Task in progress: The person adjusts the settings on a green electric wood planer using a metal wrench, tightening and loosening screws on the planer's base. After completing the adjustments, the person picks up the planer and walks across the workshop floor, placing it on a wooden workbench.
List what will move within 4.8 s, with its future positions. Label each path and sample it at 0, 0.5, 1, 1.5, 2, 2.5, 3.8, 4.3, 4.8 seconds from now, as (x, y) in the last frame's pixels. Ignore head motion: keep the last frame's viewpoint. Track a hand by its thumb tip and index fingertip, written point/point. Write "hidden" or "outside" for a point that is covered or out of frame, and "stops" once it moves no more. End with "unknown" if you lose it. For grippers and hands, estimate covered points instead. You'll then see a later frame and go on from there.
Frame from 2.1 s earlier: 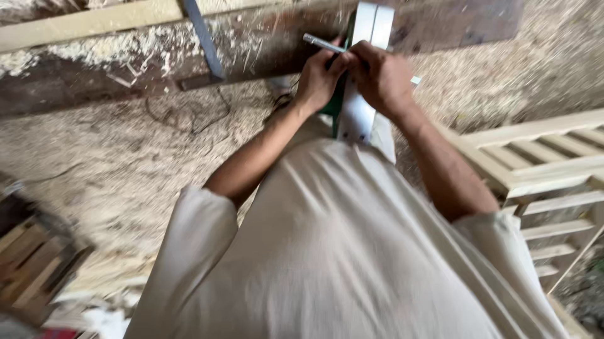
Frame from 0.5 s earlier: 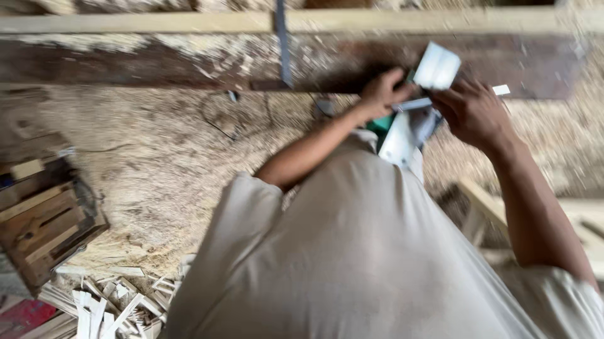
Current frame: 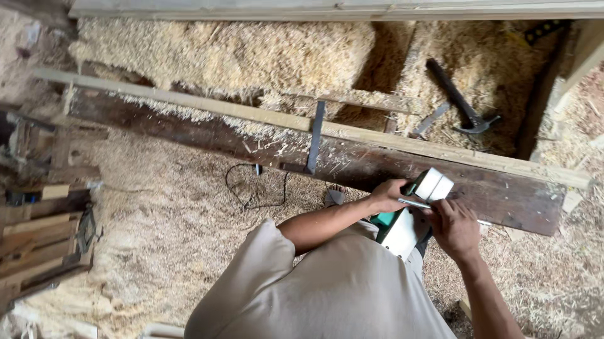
green electric planer: (410, 215) (409, 215) (408, 221) (407, 219) (400, 212) (400, 213) (398, 203) stops
left hand: (423, 204)/(416, 186) (420, 206)/(416, 194) (411, 207)/(410, 191) (413, 207)/(416, 191) (415, 202)/(406, 181) (423, 205)/(425, 200) (412, 196)/(420, 196) (411, 207)/(413, 201) (414, 201)/(417, 198)
right hand: (426, 211)/(434, 208) (429, 214)/(433, 213) (433, 215)/(435, 213) (422, 214)/(409, 204) (420, 212)/(414, 204) (416, 216)/(420, 205) (415, 201)/(422, 196) (413, 196)/(423, 198) (417, 196)/(427, 198)

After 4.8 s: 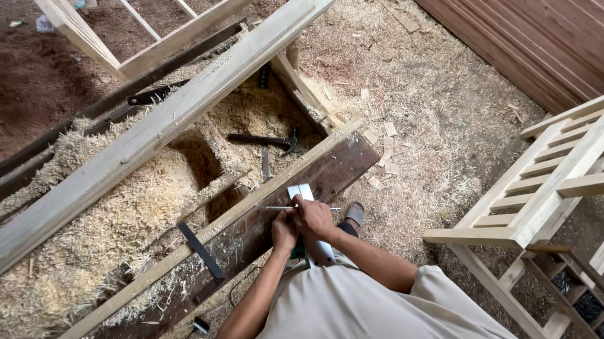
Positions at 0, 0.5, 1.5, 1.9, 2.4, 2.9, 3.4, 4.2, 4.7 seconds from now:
green electric planer: (310, 227) (306, 228) (308, 196) (261, 197) (259, 187) stops
metal socket wrench: (298, 208) (353, 203) (310, 172) (317, 173) (324, 173) (307, 143) (294, 153) hidden hidden
black try square: (203, 255) (203, 255) (203, 255) (203, 255) (203, 255) (206, 274) (283, 338) hidden hidden
left hand: (296, 213)/(296, 209) (299, 205)/(286, 206) outside outside (218, 309)/(203, 291) (230, 299)/(219, 295) (314, 328)/(308, 336) outside/(222, 336) unknown
right hand: (288, 209)/(295, 204) (347, 207)/(341, 204) (305, 198)/(314, 185) (252, 197)/(256, 181) (310, 163)/(312, 166) (300, 147)/(293, 139) (290, 144)/(286, 145) outside outside

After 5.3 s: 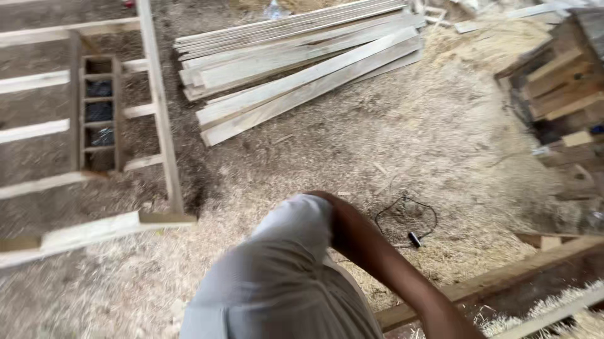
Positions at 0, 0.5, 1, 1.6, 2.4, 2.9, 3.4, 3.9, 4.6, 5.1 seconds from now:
left hand: (450, 336)/(453, 333) (430, 272)/(431, 269) (329, 246)/(322, 239) (320, 264)/(314, 259) (317, 242)/(306, 243) (369, 209)/(361, 209) (369, 217)/(358, 216) (317, 230)/(311, 224) (311, 214)/(306, 212) outside
right hand: (315, 217)/(309, 201) (483, 275)/(495, 269) outside outside outside outside outside outside outside outside

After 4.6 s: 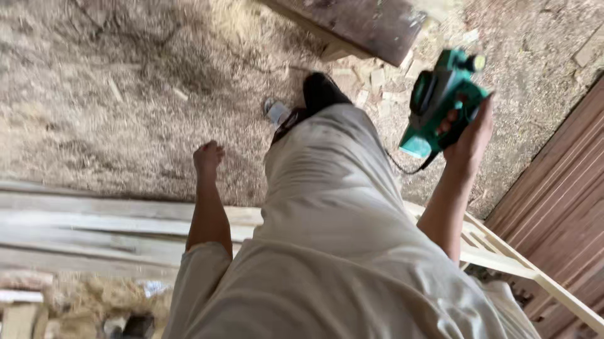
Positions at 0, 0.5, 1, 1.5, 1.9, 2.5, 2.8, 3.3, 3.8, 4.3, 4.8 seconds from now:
green electric planer: (444, 102) (496, 116) (523, 121) (532, 125) (554, 77) (534, 82) (538, 111) (567, 105) (602, 99) outside (581, 114)
long pale wooden plank: hidden hidden outside outside outside outside outside (341, 21) (358, 29) (358, 16) (385, 35)
left hand: (218, 138)/(223, 142) (316, 52)/(317, 54) outside outside outside (428, 115)/(451, 96) (434, 106)/(411, 97) (415, 101)/(403, 111) (472, 110)/(448, 114) (489, 82)/(463, 90) (446, 58)/(450, 77)
right hand: (499, 95)/(462, 96) (551, 118)/(517, 114) (577, 110)/(544, 112) (582, 111)/(554, 117) (599, 48)/(570, 66) (583, 45)/(543, 62) (588, 76)/(549, 93) outside/(583, 94) outside outside outside/(588, 115)

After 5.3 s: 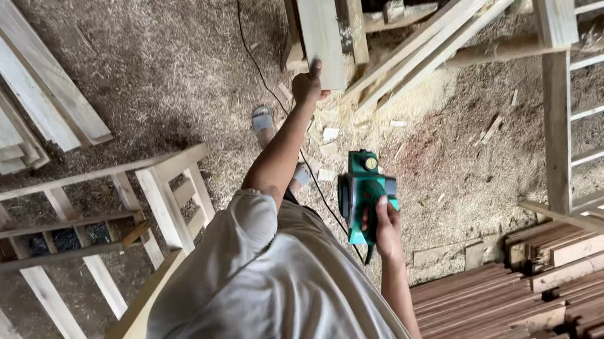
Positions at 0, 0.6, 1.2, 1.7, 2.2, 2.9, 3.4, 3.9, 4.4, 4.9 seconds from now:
green electric planer: (366, 197) (348, 126) (329, 76) (330, 86) (325, 49) outside outside outside outside outside
long pale wooden plank: (319, 28) hidden hidden (327, 97) stops
left hand: (320, 50)/(323, 66) (325, 212)/(329, 203) (318, 67)/(323, 38) (334, 77)/(343, 55) (328, 44)/(324, 11) (177, 39)/(176, 39) outside outside outside outside
right hand: (384, 197)/(367, 208) (367, 126)/(351, 137) (340, 68)/(329, 85) (336, 87)/(327, 95) (331, 49)/(322, 67) outside outside outside outside unknown

